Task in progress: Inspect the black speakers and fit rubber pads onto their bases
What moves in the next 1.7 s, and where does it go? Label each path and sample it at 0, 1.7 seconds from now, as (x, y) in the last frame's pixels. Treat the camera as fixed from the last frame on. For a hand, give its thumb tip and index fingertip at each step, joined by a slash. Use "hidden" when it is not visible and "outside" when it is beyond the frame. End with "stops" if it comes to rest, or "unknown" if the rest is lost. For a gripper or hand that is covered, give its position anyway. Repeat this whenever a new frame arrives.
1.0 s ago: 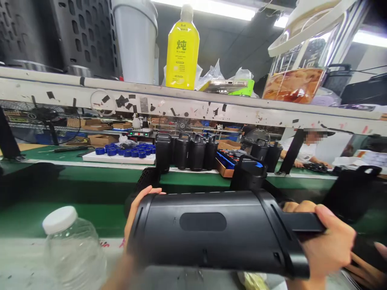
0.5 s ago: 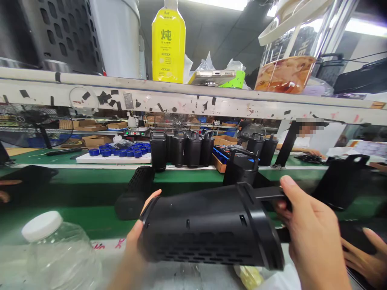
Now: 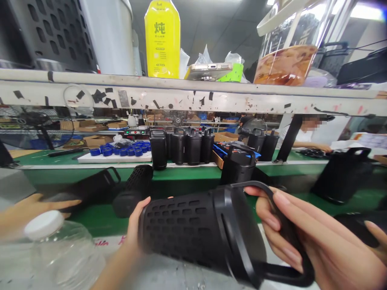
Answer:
black speaker with carry handle: (203, 232) (179, 218)
left hand: (156, 200)/(170, 200) (182, 242)/(165, 202)
right hand: (267, 187)/(250, 208) (198, 190)/(205, 187)

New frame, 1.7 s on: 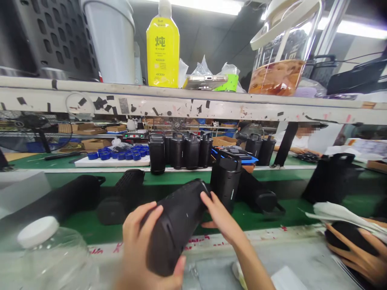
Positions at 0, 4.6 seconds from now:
black speaker with carry handle: (175, 224) (140, 225)
left hand: (178, 248)/(162, 207) (155, 256)/(140, 192)
right hand: (195, 195)/(202, 192) outside

